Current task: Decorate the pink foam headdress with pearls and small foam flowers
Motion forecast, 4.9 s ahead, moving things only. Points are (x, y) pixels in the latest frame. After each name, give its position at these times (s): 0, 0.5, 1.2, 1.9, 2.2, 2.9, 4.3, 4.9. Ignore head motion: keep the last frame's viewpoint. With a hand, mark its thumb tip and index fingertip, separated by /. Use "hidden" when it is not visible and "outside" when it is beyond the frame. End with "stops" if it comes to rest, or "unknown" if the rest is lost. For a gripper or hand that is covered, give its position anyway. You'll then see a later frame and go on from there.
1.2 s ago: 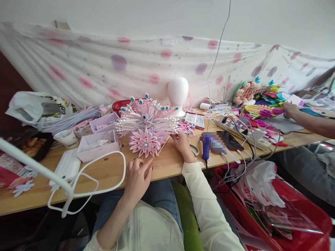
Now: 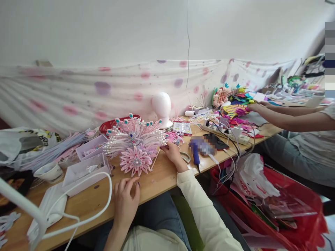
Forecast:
left hand: (135, 185)/(138, 179) (130, 176)/(129, 177) (90, 167)/(94, 180) (104, 173)/(107, 172) (101, 169)/(104, 166) (141, 181)/(147, 174) (126, 171)/(123, 175) (130, 154)/(132, 150)
right hand: (162, 147)/(161, 147) (173, 139)/(171, 134) (180, 138)/(175, 144) (169, 147)/(167, 142) (171, 144)/(170, 141) (146, 175)/(144, 161) (221, 165)/(221, 171) (137, 154)/(128, 154)

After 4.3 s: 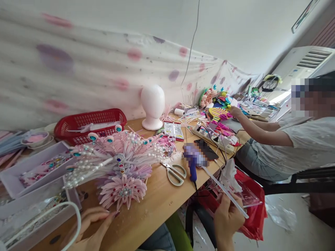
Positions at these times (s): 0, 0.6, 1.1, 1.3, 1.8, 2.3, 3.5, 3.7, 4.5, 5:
left hand: (111, 211)/(106, 218) (121, 203)/(124, 193) (102, 197)/(106, 202) (100, 195)/(105, 200) (74, 197)/(82, 210) (43, 185)/(38, 215) (97, 141)/(102, 139) (96, 143)/(101, 139) (97, 144)/(96, 139) (96, 141)/(100, 136)
right hand: (227, 192)/(222, 196) (134, 201)/(117, 201) (114, 216)/(102, 200) (114, 215)/(104, 198) (111, 213)/(117, 215) (163, 158)/(154, 156) (123, 138)/(113, 138) (119, 138)/(107, 141) (118, 138)/(102, 143) (115, 139)/(98, 147)

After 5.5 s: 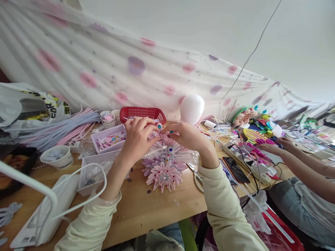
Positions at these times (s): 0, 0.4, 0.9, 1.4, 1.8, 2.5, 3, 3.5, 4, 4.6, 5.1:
left hand: (158, 135)/(158, 130) (158, 137)/(160, 130) (161, 138)/(164, 130) (172, 129)/(179, 125) (179, 133)/(181, 133) (184, 189)/(192, 189) (170, 182)/(179, 185) (143, 182)/(149, 194) (137, 155)/(141, 149) (143, 135)/(148, 130) (153, 135)/(153, 132)
right hand: (172, 134)/(158, 135) (171, 134)/(161, 132) (186, 130)/(178, 125) (203, 135)/(192, 136) (211, 159)/(204, 157) (190, 190)/(193, 182) (188, 195)/(185, 181) (184, 197)/(178, 194) (179, 194)/(174, 198) (174, 195)/(173, 207) (217, 152)/(214, 148)

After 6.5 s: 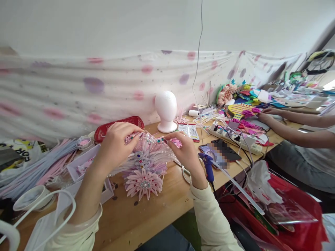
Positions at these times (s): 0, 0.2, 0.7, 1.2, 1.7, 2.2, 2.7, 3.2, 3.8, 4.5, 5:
left hand: (138, 134)/(142, 134) (113, 140)/(120, 136) (102, 148)/(111, 142) (107, 153)/(116, 145) (113, 152)/(118, 148) (114, 151)/(119, 145) (116, 150)/(118, 149) (112, 152)/(114, 145) (115, 146)/(120, 144) (113, 143)/(117, 141) (110, 147)/(116, 142)
right hand: (167, 140)/(165, 140) (172, 136)/(168, 133) (141, 121)/(136, 122) (120, 145)/(112, 147) (119, 149)/(117, 149) (121, 143)/(114, 148) (122, 143)/(117, 146) (121, 141)/(113, 144) (134, 157)/(125, 157) (151, 170)/(143, 170) (148, 168)/(142, 168)

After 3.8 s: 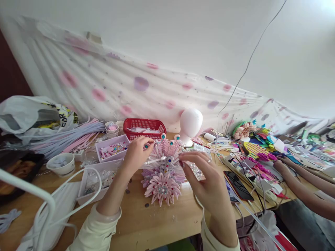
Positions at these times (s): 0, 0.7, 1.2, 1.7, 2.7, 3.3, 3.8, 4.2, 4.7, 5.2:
scissors with pale handles: (198, 199) (198, 199) (198, 199) (198, 199) (198, 199) (198, 199) (198, 199) (198, 199) (197, 189) (192, 195)
purple hot glue gun: (225, 191) (225, 191) (225, 191) (225, 191) (224, 191) (221, 191) (216, 192) (216, 190) (213, 191) (214, 188)
left hand: (151, 143)/(155, 143) (152, 140)/(153, 139) (151, 143)/(155, 140) (156, 155)/(160, 149) (164, 186)/(166, 170) (164, 210)/(164, 191) (158, 208)/(163, 192) (166, 214)/(169, 198) (205, 229)/(200, 205) (199, 231)/(199, 211)
right hand: (185, 162)/(178, 160) (190, 179)/(184, 176) (184, 176)/(177, 174) (179, 175)/(172, 174) (221, 208)/(219, 223) (218, 194)/(218, 202) (213, 196)/(215, 209) (213, 194)/(215, 206) (209, 194)/(212, 207) (215, 200)/(215, 203)

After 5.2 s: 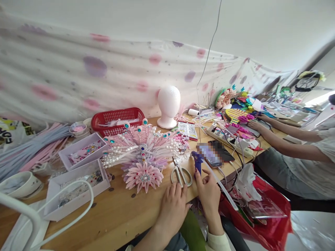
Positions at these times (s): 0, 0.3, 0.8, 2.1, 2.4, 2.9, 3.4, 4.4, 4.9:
scissors with pale handles: (179, 173) (179, 174) (179, 176) (171, 175) (172, 177) (171, 184) stops
left hand: (188, 202)/(186, 185) (184, 198)/(186, 185) (176, 199)/(181, 183) (136, 198)/(135, 181) (134, 199)/(132, 183) (126, 164)/(131, 155) (124, 149)/(130, 139) (134, 154)/(140, 147) (137, 155)/(140, 149)
right hand: (198, 172)/(201, 174) (192, 184)/(191, 184) (180, 180)/(176, 181) (173, 181)/(172, 180) (169, 183)/(169, 183) (161, 159)/(157, 154) (140, 148)/(140, 141) (143, 137)/(145, 145) (142, 138)/(144, 146)

